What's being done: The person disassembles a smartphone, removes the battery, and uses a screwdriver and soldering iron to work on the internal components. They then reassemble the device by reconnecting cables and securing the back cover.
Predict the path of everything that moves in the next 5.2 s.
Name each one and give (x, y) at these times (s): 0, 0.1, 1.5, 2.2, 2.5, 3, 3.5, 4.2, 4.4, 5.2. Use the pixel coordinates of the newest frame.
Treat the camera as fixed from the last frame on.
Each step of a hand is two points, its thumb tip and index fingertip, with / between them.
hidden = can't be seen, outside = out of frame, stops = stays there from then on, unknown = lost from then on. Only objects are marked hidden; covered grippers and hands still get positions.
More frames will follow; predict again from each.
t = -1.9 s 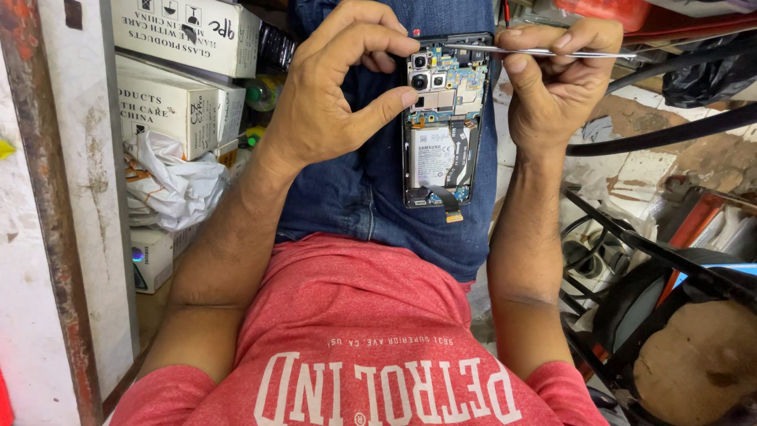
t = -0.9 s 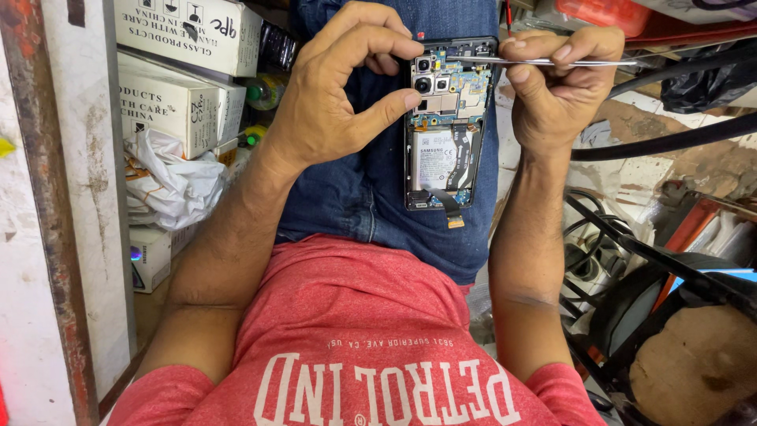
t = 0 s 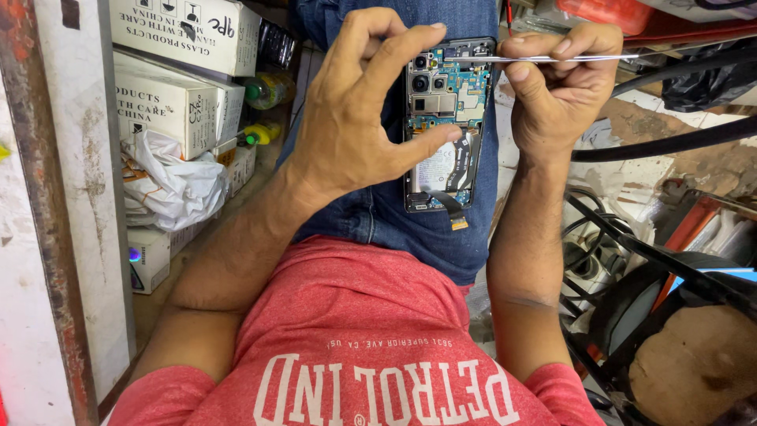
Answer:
opened smartphone: (446, 124) (446, 124) (452, 124) (450, 125) (450, 125) (444, 127) (447, 127) (449, 133) (448, 134) (454, 139)
metal tweezers: (539, 59) (540, 60) (525, 3) (536, 10) (588, 31) (514, 93) (519, 87) (531, 105) (531, 105) (540, 95)
left hand: (451, 135)/(434, 38) (450, 129)/(440, 41) (446, 114)/(440, 47) (446, 111)/(439, 48) (446, 109)/(440, 47) (406, 106)/(396, 65) (402, 116)/(399, 73) (417, 96)/(406, 83) (415, 94)/(406, 84) (434, 102)/(433, 61)
right hand: (516, 65)/(567, 48) (515, 67)/(568, 50) (526, 4)/outside (544, 2)/outside (599, 17)/outside (469, 112)/(487, 94) (469, 107)/(489, 96) (474, 120)/(495, 81) (473, 121)/(491, 84) (481, 123)/(499, 94)

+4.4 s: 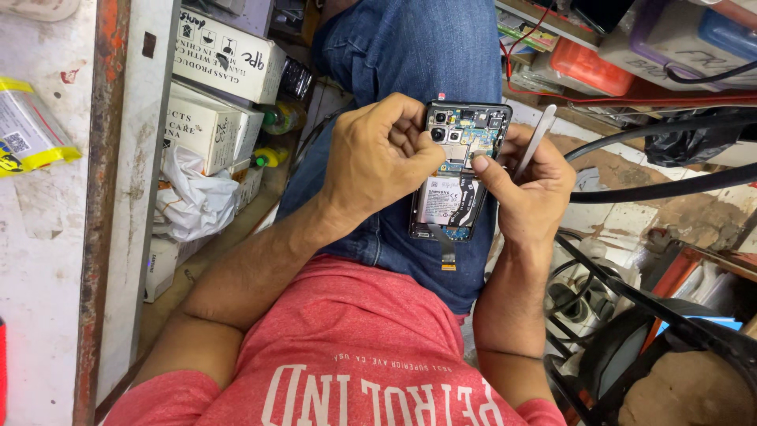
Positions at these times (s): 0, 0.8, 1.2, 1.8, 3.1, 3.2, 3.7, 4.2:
opened smartphone: (457, 169) (462, 174) (454, 181) (453, 182) (458, 191) (465, 192) (450, 203) (448, 199)
metal tweezers: (530, 150) (538, 142) (528, 150) (524, 153) (531, 155) (538, 155) (539, 157) (530, 191)
left hand: (430, 133)/(423, 124) (448, 141)/(449, 107) (456, 130)/(462, 107) (454, 131)/(461, 110) (471, 160)/(464, 82) (468, 179)/(448, 90) (474, 199)/(471, 123) (467, 188)/(458, 113)
right hand: (479, 160)/(496, 130) (486, 162)/(503, 139) (475, 166)/(492, 141) (471, 168)/(489, 144) (483, 176)/(493, 144) (492, 179)/(496, 143) (502, 178)/(500, 157) (491, 178)/(500, 171)

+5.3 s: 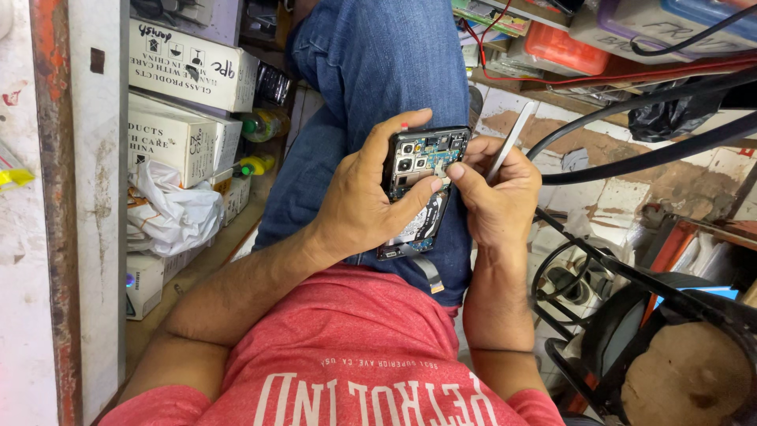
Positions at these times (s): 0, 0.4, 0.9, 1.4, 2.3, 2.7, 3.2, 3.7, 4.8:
opened smartphone: (421, 192) (421, 191) (419, 190) (428, 171) outside outside outside outside outside
metal tweezers: (505, 148) (506, 154) (502, 140) (520, 109) outside outside hidden outside outside
left hand: (439, 183)/(422, 112) (437, 183)/(420, 112) (435, 179)/(421, 108) (449, 159)/(433, 83) unknown
right hand: (454, 165)/(466, 146) (451, 165)/(469, 147) (451, 164)/(474, 119) (476, 133)/(481, 122) outside outside unknown

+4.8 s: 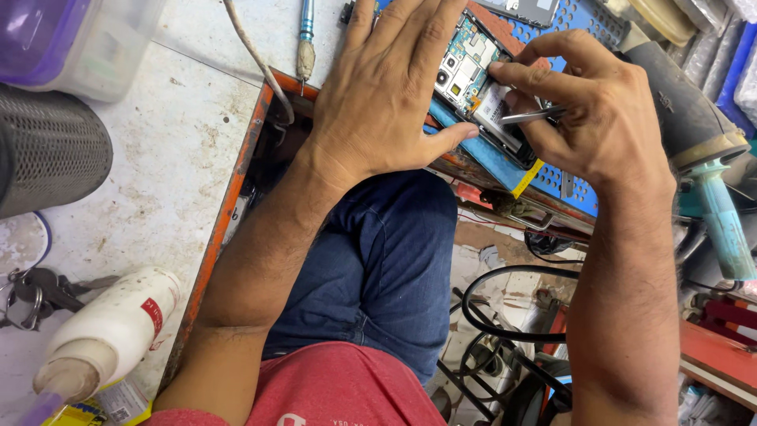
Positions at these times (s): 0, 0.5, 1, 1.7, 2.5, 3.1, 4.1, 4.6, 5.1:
metal tweezers: (546, 114) (523, 108) (542, 106) (532, 118) (548, 122) (530, 118) (555, 113) (567, 110) (534, 116)
right hand: (518, 102)/(499, 72) (530, 111)/(500, 79) (522, 117)/(499, 76) (505, 129)/(497, 76) (508, 135)/(502, 72) (488, 144)/(495, 73) (706, 104)/(717, 41) (510, 106)/(537, 98) (505, 111)/(494, 83)

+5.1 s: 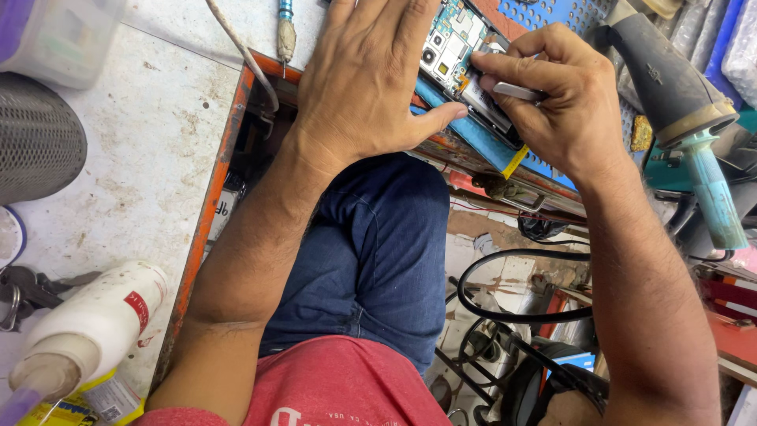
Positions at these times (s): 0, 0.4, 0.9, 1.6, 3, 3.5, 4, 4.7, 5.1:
metal tweezers: (523, 92) (519, 97) (515, 97) (520, 115) (502, 137) (501, 133) (506, 137) (580, 72) (353, 111)
right hand: (494, 89)/(481, 59) (492, 86)/(476, 59) (491, 92)/(476, 65) (486, 101)/(478, 75) (483, 100)/(466, 82) (482, 107)/(464, 82) (481, 112)/(462, 93) (526, 92)/(533, 41) (350, 118)/(357, 97)

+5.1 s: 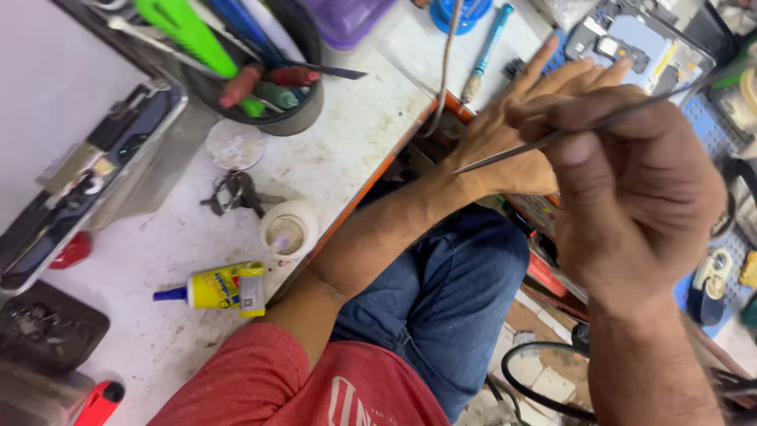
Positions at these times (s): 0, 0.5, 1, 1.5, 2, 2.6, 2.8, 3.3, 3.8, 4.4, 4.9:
opened smartphone: (623, 151) (628, 149) (639, 145) (639, 145) (639, 145) (638, 140) (631, 141) stops
small black phone speaker module: (516, 70) (516, 70) (516, 70) (526, 74) (607, 90) (608, 108) (600, 107) stops
left hand: (595, 168)/(633, 77) (585, 162)/(613, 50) (530, 140)/(464, 38) (520, 127)/(480, 28) (597, 132)/(615, 57) (574, 152)/(607, 60) (574, 155)/(605, 64) (573, 157)/(591, 109) (573, 154)/(586, 108) (575, 153)/(593, 107) (570, 153)/(590, 114)
right hand: (577, 131)/(585, 121) (443, 69)/(478, 7) (646, 60)/(657, 42) (536, 85)/(546, 64) (641, 93)/(681, 27) (634, 87)/(632, 68) (619, 94)/(628, 68) (605, 87)/(629, 62) (616, 92)/(617, 77) (603, 95)/(613, 91) (611, 111)/(618, 88)

